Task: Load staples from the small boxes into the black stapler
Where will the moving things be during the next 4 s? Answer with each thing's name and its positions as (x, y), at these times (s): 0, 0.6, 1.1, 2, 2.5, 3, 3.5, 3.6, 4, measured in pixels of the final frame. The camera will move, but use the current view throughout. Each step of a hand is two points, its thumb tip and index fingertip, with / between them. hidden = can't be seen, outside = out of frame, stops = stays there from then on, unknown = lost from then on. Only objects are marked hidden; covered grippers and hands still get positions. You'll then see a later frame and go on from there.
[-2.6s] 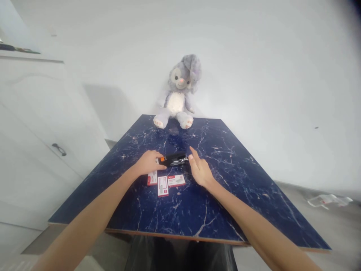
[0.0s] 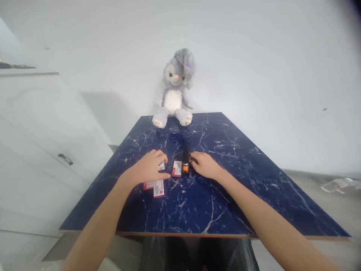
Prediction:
red and white staple box: (159, 188) (159, 188) (160, 186) (161, 166) (169, 162) (176, 165) stops
red and white staple box: (149, 184) (149, 184) (150, 189) (163, 173) (168, 169) (176, 172) stops
small white box with black print: (161, 166) (161, 166) (161, 166) (161, 166) (161, 166) (161, 166) (161, 166) (161, 166) (167, 156)
left hand: (166, 173)/(163, 165) (160, 173)/(152, 164) (160, 183)/(157, 170) (164, 177)/(168, 163) (169, 173)/(175, 156) (176, 179)/(179, 154) (177, 178)/(180, 152) (177, 178)/(179, 153) (166, 161)/(174, 151)

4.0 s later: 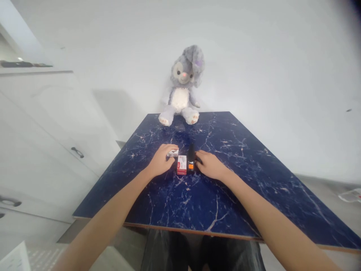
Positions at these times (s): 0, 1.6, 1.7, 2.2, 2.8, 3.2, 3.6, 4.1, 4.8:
black stapler with orange button: (191, 160) (219, 142) (231, 137) (247, 135) (251, 137) (256, 137) (256, 136) (256, 140) (256, 140)
red and white staple box: (182, 172) (214, 159) hidden hidden hidden hidden hidden hidden (246, 151)
red and white staple box: (182, 163) (212, 152) (217, 150) (239, 144) (241, 144) (244, 144) (244, 142) (240, 144) (240, 144)
red and white staple box: (182, 169) (213, 156) hidden hidden hidden hidden hidden hidden (244, 148)
small white box with black print: (173, 153) (212, 144) (216, 143) (237, 137) (239, 138) (242, 138) (241, 137) (236, 137) (236, 137)
left hand: (171, 158)/(179, 149) (211, 165)/(207, 144) unknown
right hand: (198, 161)/(193, 158) (220, 138)/(218, 143) (226, 138)/(229, 139) (254, 135)/(252, 134) (257, 143)/(252, 139) (256, 143)/(250, 139) (256, 143)/(251, 138) (259, 135)/(260, 127) (214, 157)/(206, 154)

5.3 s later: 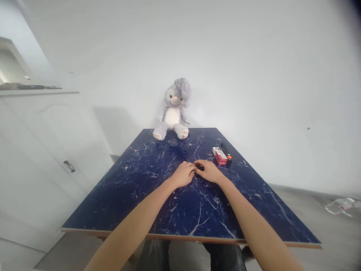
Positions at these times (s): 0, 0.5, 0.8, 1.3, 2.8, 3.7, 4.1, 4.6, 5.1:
black stapler with orange button: (226, 154) (226, 154) (226, 148) (218, 151) (142, 158) (147, 157) stops
red and white staple box: (221, 157) (221, 157) (221, 157) (221, 157) (134, 153) (132, 156) stops
left hand: (193, 171)/(198, 169) (185, 163)/(179, 153) (182, 162)/(181, 156) (148, 156)/(149, 154) (132, 154)/(132, 151) (149, 159)/(149, 150) (148, 156)/(149, 154) stops
right hand: (196, 168)/(193, 164) (203, 158)/(201, 155) (229, 152)/(230, 146) (219, 155)/(219, 154) (149, 162)/(151, 162) (148, 162)/(151, 159) (150, 162)/(155, 162) (148, 163)/(151, 163) (150, 162)/(151, 162)

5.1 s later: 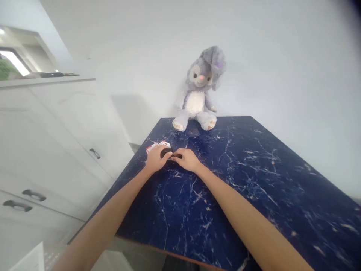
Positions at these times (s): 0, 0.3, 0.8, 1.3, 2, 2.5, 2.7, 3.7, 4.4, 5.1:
red and white staple box: (152, 148) (152, 148) (152, 148) (152, 148) (153, 147) (147, 142) (153, 138) (170, 155) (171, 154) (173, 156)
left hand: (170, 152)/(169, 148) (172, 154)/(170, 151) (171, 153)/(169, 152) (171, 154)/(169, 152) (151, 146)/(151, 142) (147, 143)/(145, 140) (149, 141)/(152, 135) (166, 153)/(170, 150) (166, 154)/(170, 149) (170, 155)/(173, 151)
right hand: (172, 158)/(173, 157) (172, 160)/(170, 150) (173, 160)/(170, 149) (181, 163)/(177, 159) (182, 163)/(177, 161) (184, 158)/(181, 150) (186, 156)/(179, 150) (185, 155)/(179, 154) (188, 154)/(182, 152) (185, 154)/(189, 145)

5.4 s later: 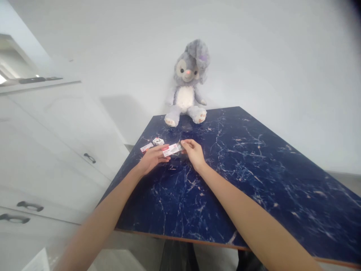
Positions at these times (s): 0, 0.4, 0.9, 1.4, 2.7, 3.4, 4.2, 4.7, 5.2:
red and white staple box: (171, 150) (173, 150) (171, 152) (167, 152) (143, 145) stops
left hand: (165, 153)/(169, 146) (170, 157)/(171, 147) (171, 160)/(171, 147) (172, 163)/(168, 143) (143, 143)/(143, 142) (143, 143)/(142, 139) (144, 145)/(146, 143) (149, 149)/(153, 145) (160, 150)/(161, 145)
right hand: (182, 142)/(182, 143) (181, 144)/(179, 144) (178, 147)/(176, 145) (178, 148)/(173, 145) (182, 150)/(180, 146) (181, 151)/(180, 147) (181, 151)/(180, 147) (182, 152)/(180, 146) (183, 155)/(179, 146)

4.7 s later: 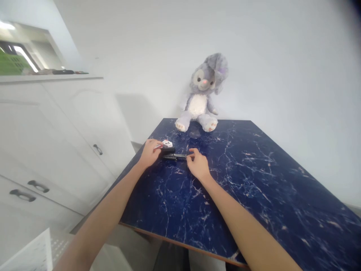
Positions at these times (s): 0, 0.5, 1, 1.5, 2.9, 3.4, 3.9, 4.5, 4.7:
left hand: (159, 149)/(163, 145) (170, 152)/(171, 146) (170, 151)/(171, 147) (170, 152)/(171, 146) (169, 152)/(171, 146) (169, 152)/(170, 145) (169, 154)/(168, 147) (172, 157)/(170, 152) (171, 151)/(172, 147)

